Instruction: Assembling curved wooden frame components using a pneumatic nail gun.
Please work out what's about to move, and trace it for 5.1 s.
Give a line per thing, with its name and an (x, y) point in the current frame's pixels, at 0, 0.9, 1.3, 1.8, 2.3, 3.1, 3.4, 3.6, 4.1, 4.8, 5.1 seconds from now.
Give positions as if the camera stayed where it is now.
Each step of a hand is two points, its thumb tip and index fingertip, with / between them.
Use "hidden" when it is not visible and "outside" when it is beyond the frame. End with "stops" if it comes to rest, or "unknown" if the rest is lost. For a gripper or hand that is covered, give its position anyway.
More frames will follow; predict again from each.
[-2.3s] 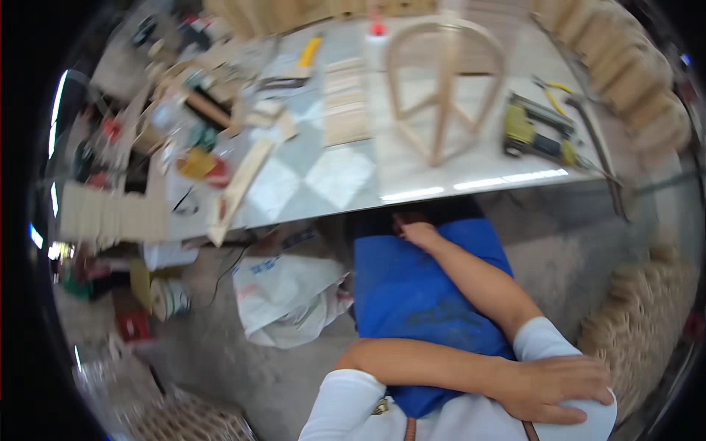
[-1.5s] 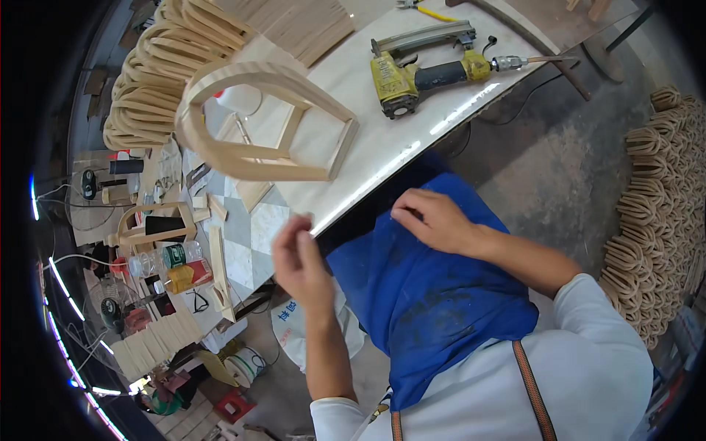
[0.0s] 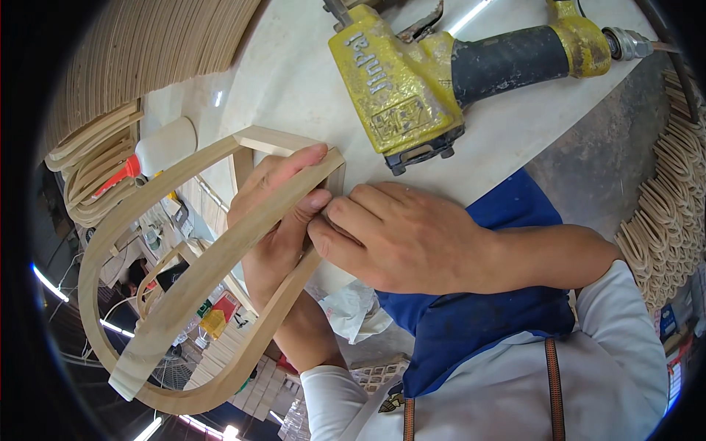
arched wooden frame: (210, 265) (231, 290) (233, 291) (239, 285) (246, 279) (243, 267) (235, 258) (234, 255) (237, 254) stops
yellow pneumatic nail gun: (441, 77) (441, 77) (441, 77) (441, 77) (441, 77) hidden hidden hidden (455, 237) (440, 235) (439, 233)
left hand: (332, 191)/(320, 152) (325, 155)/(317, 115) (284, 239)/(263, 212) (347, 229)/(329, 224) (345, 228)/(331, 220) (343, 230)/(335, 221) (338, 228)/(333, 218) (338, 228)/(333, 220) (338, 224)/(330, 215) stops
right hand: (349, 228)/(329, 219) (372, 228)/(343, 238) (348, 214)/(335, 215) (343, 213)/(328, 221) (346, 212)/(334, 216) (505, 126)/(468, 107) (522, 41)/outside (569, 125)/(549, 52) (435, 278)/(420, 255) (422, 264)/(406, 252) (421, 263)/(408, 256)

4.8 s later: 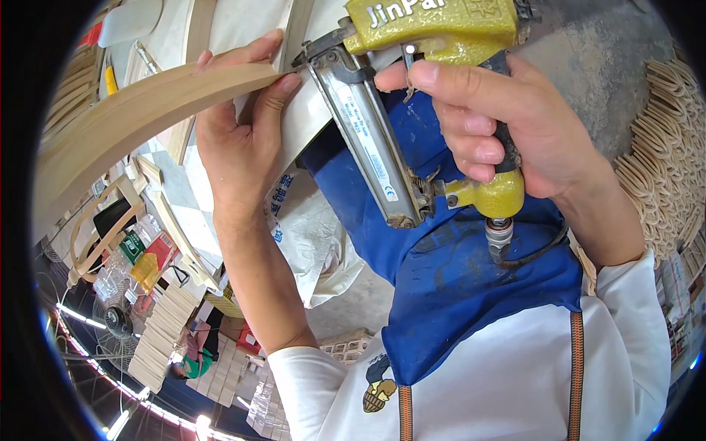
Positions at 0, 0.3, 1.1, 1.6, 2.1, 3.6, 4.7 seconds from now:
arched wooden frame: (165, 99) (161, 104) (151, 105) (139, 92) (128, 69) (127, 39) (117, 50)
yellow pneumatic nail gun: (430, 88) (429, 92) (429, 85) (457, 61) (539, 14) outside outside
left hand: (293, 74)/(282, 51) (292, 75)/(282, 53) (295, 76)/(284, 51) (287, 81)/(279, 47) (239, 25)/outside outside outside
right hand: (417, 72)/(387, 91) (413, 82)/(388, 103) (425, 70)/(396, 101) (443, 58)/(408, 76) (536, 14)/outside outside outside

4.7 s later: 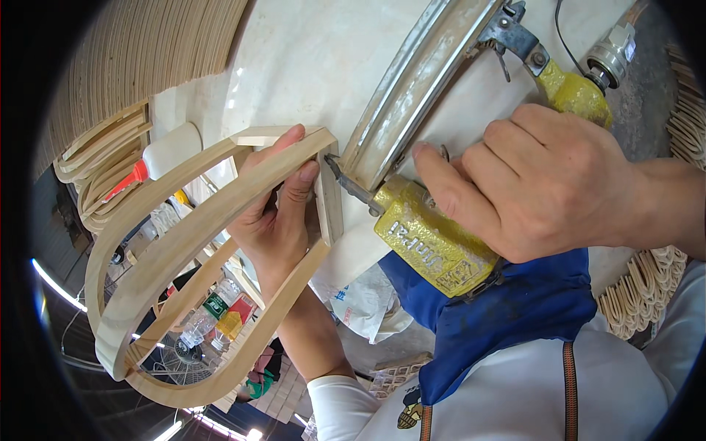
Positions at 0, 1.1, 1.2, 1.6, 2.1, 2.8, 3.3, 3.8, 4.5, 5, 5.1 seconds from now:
arched wooden frame: (204, 259) (198, 233) (194, 232) (201, 256) (206, 261) (259, 374) (225, 224) (187, 157) (172, 165) (149, 144) (149, 143)
yellow pneumatic nail gun: (463, 160) (467, 33) (465, 39) outside stops
white glue bottle with red nozzle: (165, 154) (165, 154) (165, 154) (165, 154) (165, 154) (165, 154) (165, 154) (165, 154) (157, 175) (187, 239) (187, 241)
left hand: (312, 164)/(297, 134) (347, 200)/(305, 147) (346, 200)/(307, 147) (342, 192)/(305, 143) (254, 277)/(253, 225) (292, 382)/(305, 365) (269, 268)/(280, 274) (217, 223)/(206, 215) (173, 157)/(159, 165) (202, 214)/(186, 221) (201, 215)/(185, 222)
right hand: (462, 160)/(462, 148) (549, 64)/(505, 24) (590, 92)/(564, 55) (535, 168)/(519, 153) (500, 263)/(515, 263) (485, 298)/(491, 297) (484, 296)/(486, 294) (501, 259)/(505, 259) (284, 116)/(259, 83) (238, 94)/(231, 78) (231, 91)/(224, 76)

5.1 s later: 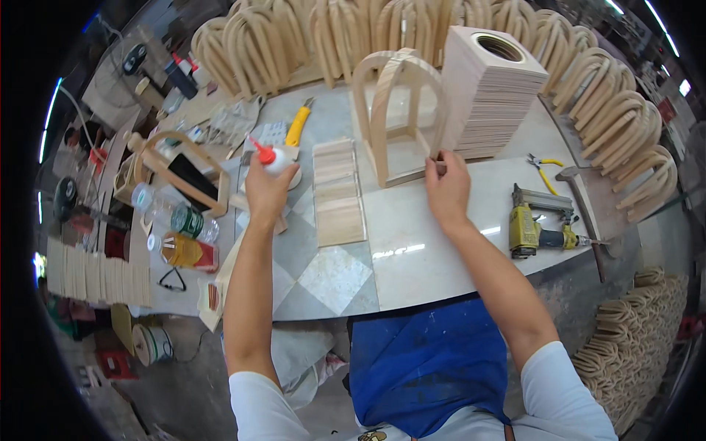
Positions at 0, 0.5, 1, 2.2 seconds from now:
arched wooden frame: (399, 118) (400, 83) (421, 77) (421, 77)
arched wooden frame: hidden hidden (668, 185) (648, 187)
white glue bottle with red nozzle: (274, 161) (285, 163) (307, 150) (307, 150)
left hand: (295, 167)/(271, 151) (297, 174)/(268, 152) (346, 395)/(347, 388) (364, 424)/(362, 415)
right hand: (431, 165)/(435, 156) (410, 143)/(427, 123) (637, 204)/(644, 191) (699, 195)/(699, 192)

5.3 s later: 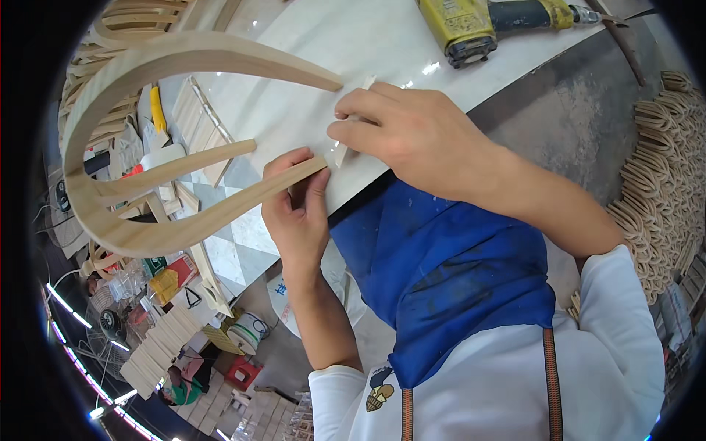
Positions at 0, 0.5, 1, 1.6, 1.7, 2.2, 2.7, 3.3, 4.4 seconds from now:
arched wooden frame: (188, 143) (189, 157) (195, 169) (199, 175) (198, 176) (195, 175) (194, 164) (193, 139) (201, 154)
yellow pneumatic nail gun: (491, 20) (491, 20) (491, 20) (491, 20) (491, 20) (491, 20) (491, 20) (491, 20) (426, 172)
short wooden strip: (351, 123) (328, 143) (326, 139) (327, 137) (327, 137) (327, 136) (330, 129) (334, 123) (331, 118)
left hand: (323, 174)/(306, 154) (325, 174)/(304, 153) (328, 174)/(310, 154) (332, 171)/(314, 151) (333, 171)/(315, 151) (332, 171)/(315, 149) (333, 172)/(324, 151) (330, 169)/(322, 150) (327, 168)/(317, 147)
right hand: (369, 138)/(351, 130) (350, 144)/(338, 138) (349, 144)/(333, 137) (343, 145)/(329, 138) (342, 144)/(328, 138) (344, 143)/(325, 135) (344, 144)/(315, 135) (503, 30)/outside (413, 168)/(412, 182)

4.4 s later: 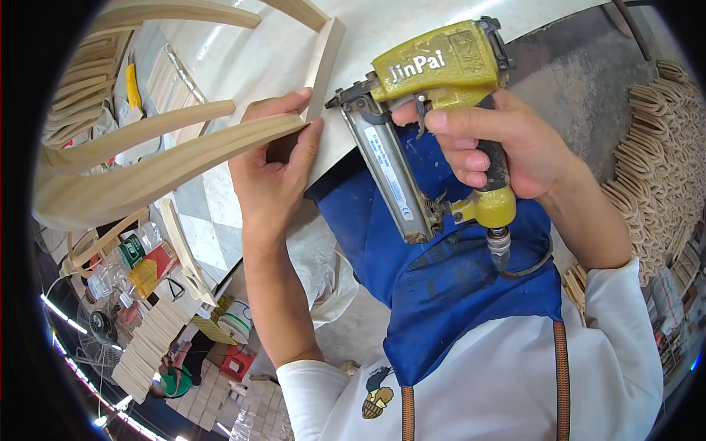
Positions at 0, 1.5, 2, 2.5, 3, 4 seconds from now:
arched wooden frame: (171, 116) (181, 128) (186, 135) (186, 136) (177, 133) (178, 140)
yellow pneumatic nail gun: (436, 121) (424, 129) stops
right hand: (423, 112)/(419, 133) (411, 124)/(395, 139) unknown

